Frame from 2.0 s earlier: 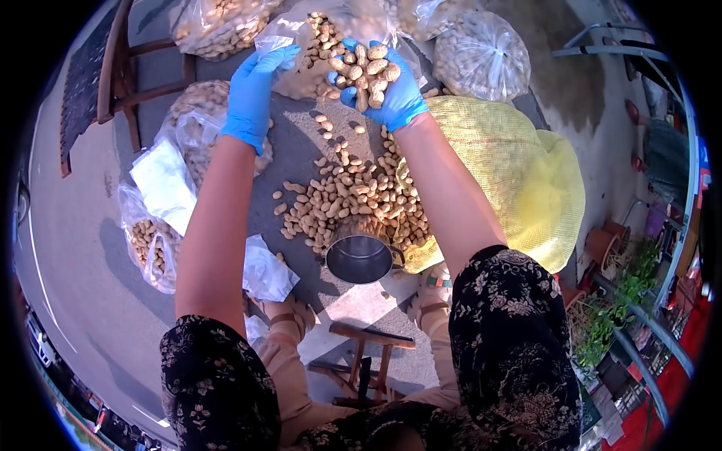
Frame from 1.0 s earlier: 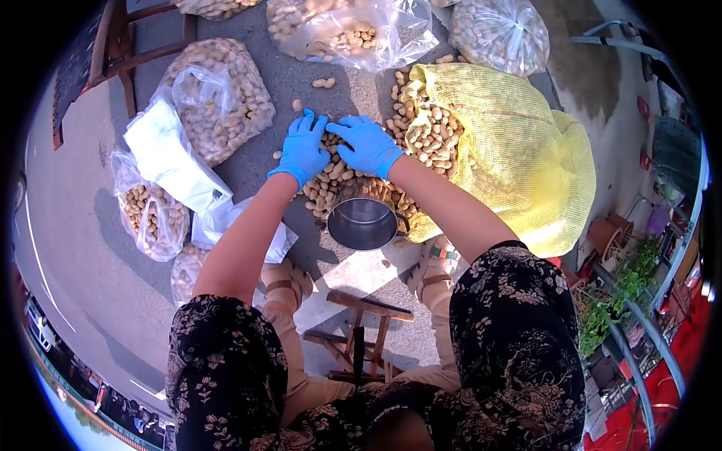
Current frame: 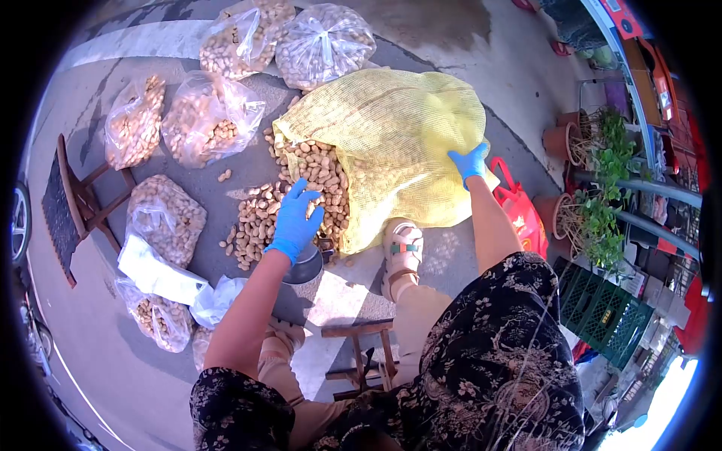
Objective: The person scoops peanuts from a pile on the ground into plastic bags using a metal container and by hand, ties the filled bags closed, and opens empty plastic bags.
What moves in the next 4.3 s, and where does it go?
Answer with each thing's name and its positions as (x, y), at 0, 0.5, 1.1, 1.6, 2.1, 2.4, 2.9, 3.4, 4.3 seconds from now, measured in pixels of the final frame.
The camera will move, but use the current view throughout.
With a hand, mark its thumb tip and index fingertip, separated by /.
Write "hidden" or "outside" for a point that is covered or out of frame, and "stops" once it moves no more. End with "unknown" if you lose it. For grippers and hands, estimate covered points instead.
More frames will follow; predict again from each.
yellow mesh sack: (389, 152) (369, 158) (319, 206) (360, 175) (384, 155) (383, 145) (387, 146) (383, 131) (383, 131)
metal cup with handle: (302, 265) (302, 265) (302, 265) (302, 265) (302, 265) (302, 265) (302, 265) (294, 257) (343, 140)
left hand: (319, 210)/(316, 194) (339, 197)/(338, 183) (251, 270)/(254, 241) (307, 224)/(308, 110) (344, 134)/(331, 123) (342, 124)/(328, 108) (283, 156)/(277, 139) (267, 272)/(271, 268) (245, 187)/(232, 171)
right hand: (449, 152)/(479, 144) (343, 229)/(339, 221) (349, 217)/(345, 181) (328, 209)/(321, 196) (434, 152)/(423, 142) (362, 176)/(348, 156) (377, 143)/(385, 113) (312, 268)/(310, 229) (341, 149)/(364, 104)

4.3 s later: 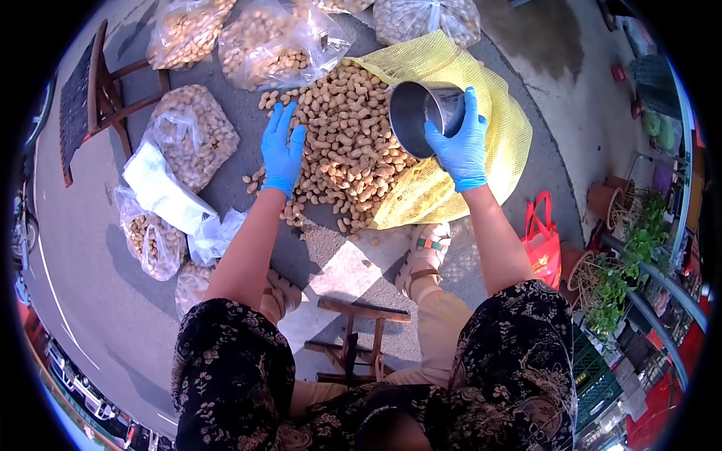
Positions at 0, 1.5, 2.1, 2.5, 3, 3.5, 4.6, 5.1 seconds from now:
clear plastic bag of peanuts: (282, 47) (282, 47) (282, 47) (267, 34) (205, 51) (219, 51) (257, 48) (257, 48)
metal cup with handle: (426, 117) (390, 142) (378, 125) (306, 88) (211, 24) outside (401, 74) (394, 101)
pile of loose peanuts: (341, 141) (341, 141) (341, 141) (341, 141) (341, 141) (341, 141) (349, 144) (331, 162)
left hand: (303, 126)/(293, 104) (438, 139)/(417, 104) (288, 47)/(272, 24) (195, 26)/(206, 22) (156, 50)/(168, 40) (160, 67)/(170, 57) (305, 95)/(286, 94) (376, 98)/(363, 89)
right hand: (428, 126)/(468, 92) (409, 145)/(423, 112) (407, 130)/(404, 97) (338, 73)/(328, 65) (223, 25)/outside (259, 3)/outside (389, 96)/(427, 58) (390, 125)/(417, 82)

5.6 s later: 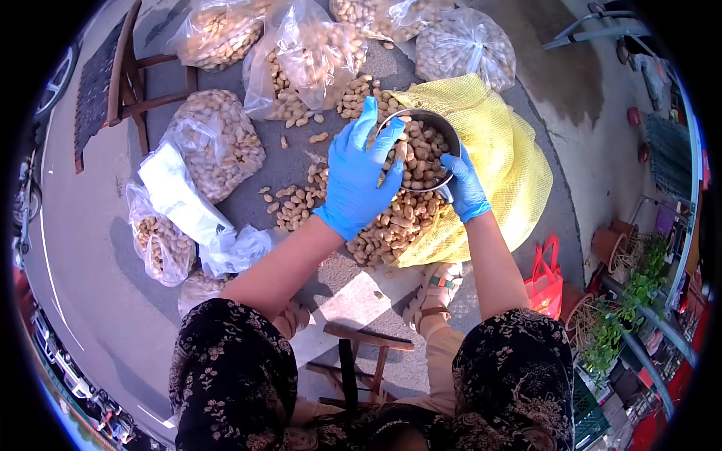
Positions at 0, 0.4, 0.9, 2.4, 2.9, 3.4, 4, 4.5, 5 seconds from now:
clear plastic bag of peanuts: (307, 62) (276, 57) (243, 94) (294, 102) (294, 102) (294, 102) (288, 92) (261, 104) (280, 98)
metal cup with handle: (420, 150) (310, 115) (239, 60) (427, 181) (433, 177) (440, 181) (384, 93) (243, 71) (413, 162)
pile of loose peanuts: (367, 214) (367, 214) (367, 214) (368, 190) (367, 170) (355, 186) stops
left hand: (395, 163)/(399, 122) (220, 85)/(232, 77) (187, 117)/(190, 87) (333, 247)/(310, 206) (403, 216)/(387, 177) (426, 181)/(433, 142) (209, 114)/(227, 91) (186, 154)/(200, 113) (200, 142)/(214, 119)
right hand: (444, 158)/(439, 130) (345, 108)/(343, 85) (268, 77)/(255, 30) (424, 198)/(449, 155) (431, 201)/(459, 155) (455, 183)/(461, 157) (417, 96)/(439, 73) (274, 92)/(269, 37) (412, 118)/(422, 92)

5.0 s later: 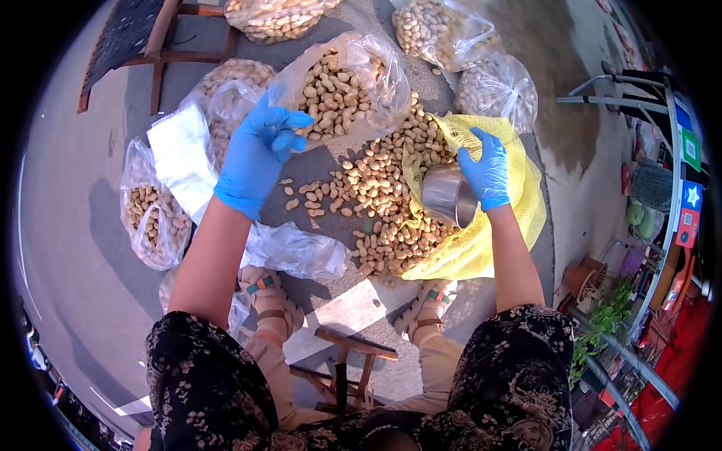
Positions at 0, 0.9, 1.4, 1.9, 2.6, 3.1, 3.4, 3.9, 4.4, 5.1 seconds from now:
clear plastic bag of peanuts: (341, 92) (361, 77) (371, 81) (371, 81) (371, 81) (371, 81) (371, 81) (371, 81) (380, 79) (389, 90)
pile of loose peanuts: (389, 192) (389, 192) (389, 192) (393, 204) (415, 201) stops
left hand: (279, 112)/(289, 92) (290, 52)/(297, 35) (328, 187)/(299, 149) (349, 210)/(344, 159) (370, 202)/(358, 170) (382, 180)/(380, 149) (399, 56)/(401, 29) (341, 66)/(345, 38) (349, 53)/(322, 34) (302, 46)/(322, 50)
right hand: (464, 149)/(476, 128) (483, 82)/(478, 88) (374, 197)/(379, 171) (380, 211)/(368, 152) (376, 200)/(367, 165) (384, 184)/(388, 153) (388, 66)/(395, 33) (409, 69)/(397, 53) (446, 103)/(462, 97) (514, 65)/(496, 62)

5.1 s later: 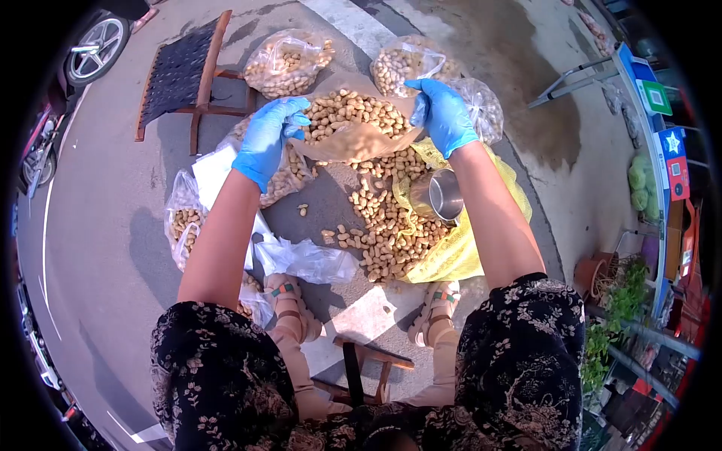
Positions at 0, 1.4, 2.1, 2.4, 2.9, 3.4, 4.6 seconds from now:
clear plastic bag of peanuts: (355, 122) (295, 315) (332, 297) (346, 318) (329, 279) (336, 206) (338, 91)
left hand: (296, 102)/(307, 103) (330, 290)/(344, 292) (356, 272)/(368, 256) (400, 315)/(384, 291) (429, 311)/(382, 276) (288, 156)/(310, 133) (337, 84)/(339, 81)
right hand: (419, 83)/(408, 85) (326, 376)/(324, 368) (347, 273)/(341, 275) (357, 275)/(343, 265) (370, 241)/(349, 244) (332, 88)/(322, 114) (321, 105)/(324, 98)

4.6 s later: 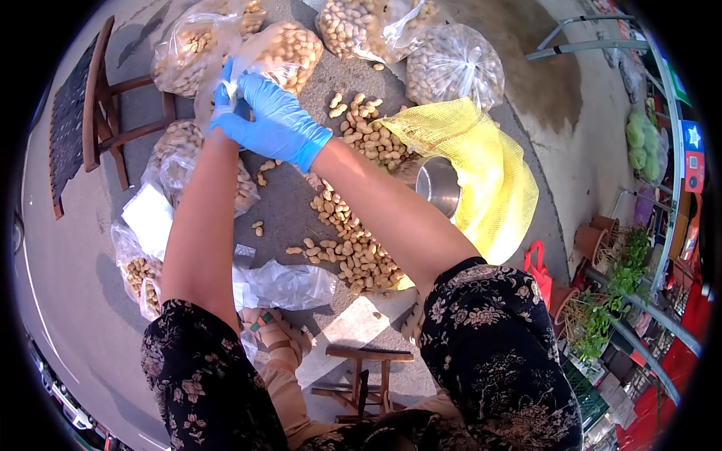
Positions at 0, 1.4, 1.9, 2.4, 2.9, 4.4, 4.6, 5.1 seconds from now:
clear plastic bag of peanuts: (265, 70) (264, 101) stops
bundle of empty plastic bags: (150, 220) (150, 220) (150, 220) (150, 220) (150, 220) (158, 360) (133, 441) (292, 433)
pile of loose peanuts: (359, 220) (359, 220) (355, 229) (353, 250) (332, 252) (349, 271) stops
left hand: (258, 63)/(265, 56) (331, 147)/(341, 130) (356, 142)/(367, 126) (318, 233)/(322, 224) (281, 234)/(275, 224) (193, 435)/(184, 426) unknown
right hand: (227, 119)/(233, 101) (363, 115)/(370, 116) (361, 154)/(368, 142) (339, 240)/(338, 228) (275, 210)/(268, 195) outside outside outside

